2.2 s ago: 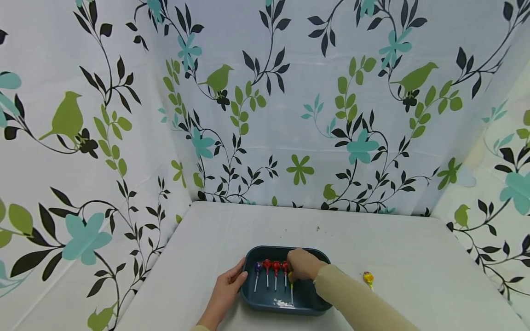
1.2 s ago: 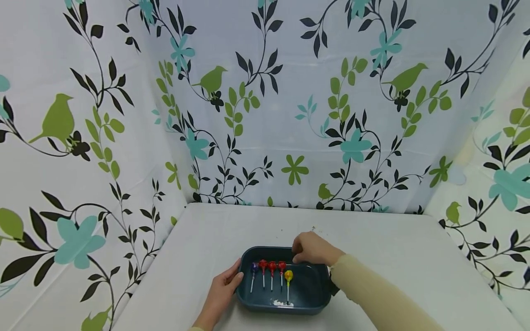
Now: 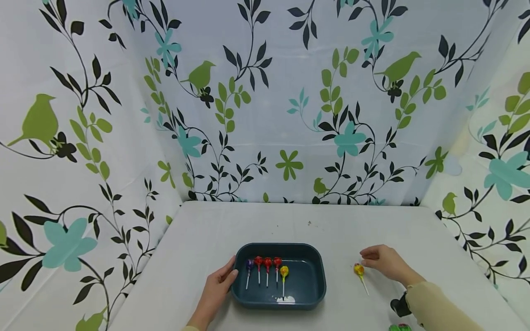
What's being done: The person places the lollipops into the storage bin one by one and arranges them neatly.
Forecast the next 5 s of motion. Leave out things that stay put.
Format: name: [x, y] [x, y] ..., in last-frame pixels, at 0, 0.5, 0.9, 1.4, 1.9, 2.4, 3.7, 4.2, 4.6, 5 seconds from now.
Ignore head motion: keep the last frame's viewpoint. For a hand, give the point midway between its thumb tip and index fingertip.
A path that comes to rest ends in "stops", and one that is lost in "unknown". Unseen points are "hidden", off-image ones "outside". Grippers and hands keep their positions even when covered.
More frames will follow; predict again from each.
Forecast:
yellow lollipop: [361, 275] [361, 274] [356, 271] [336, 252] [300, 252] [289, 264] [293, 277] stops
right hand: [356, 258] [352, 266] [347, 263] [328, 247] [293, 246] [284, 259] [287, 272] [289, 267] [317, 239] [400, 252]

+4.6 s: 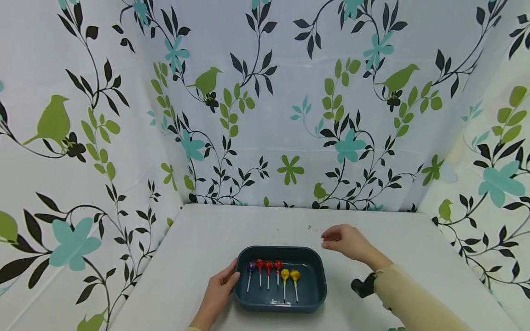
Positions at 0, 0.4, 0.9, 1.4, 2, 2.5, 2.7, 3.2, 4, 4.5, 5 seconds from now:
green lollipop: hidden outside outside outside outside [407, 310] [392, 291] [333, 267] [304, 274] [305, 280] [304, 280]
right hand: [319, 242] [399, 256] [408, 305] [399, 324] [396, 328] [397, 299] [383, 283] [327, 260] [298, 266] [299, 268] [300, 272]

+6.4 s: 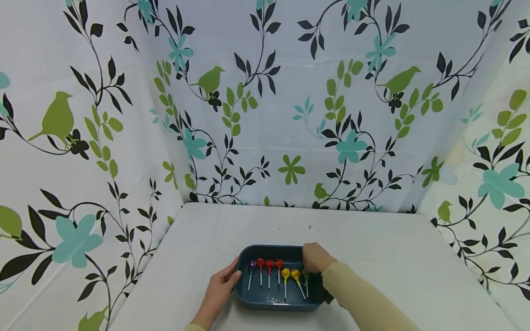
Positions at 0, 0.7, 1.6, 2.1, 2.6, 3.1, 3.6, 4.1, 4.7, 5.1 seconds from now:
green lollipop: outside outside outside outside outside [363, 291] [313, 264] [278, 268] [257, 277] [253, 281]
right hand: [301, 269] [342, 248] [387, 314] [385, 329] [384, 323] [355, 283] [307, 257] [273, 261] [252, 272] [249, 273]

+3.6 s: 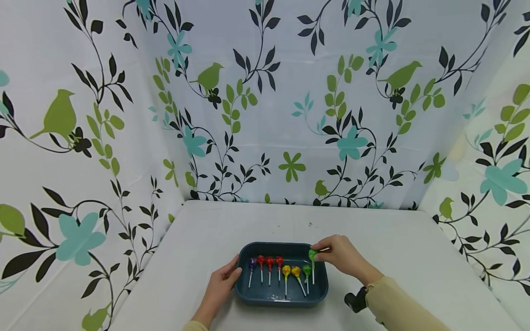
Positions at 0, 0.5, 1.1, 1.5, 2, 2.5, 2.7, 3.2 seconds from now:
green lollipop: [313, 261] [278, 265] [258, 274] [254, 278] stops
right hand: [308, 254] [274, 258] [253, 268] stops

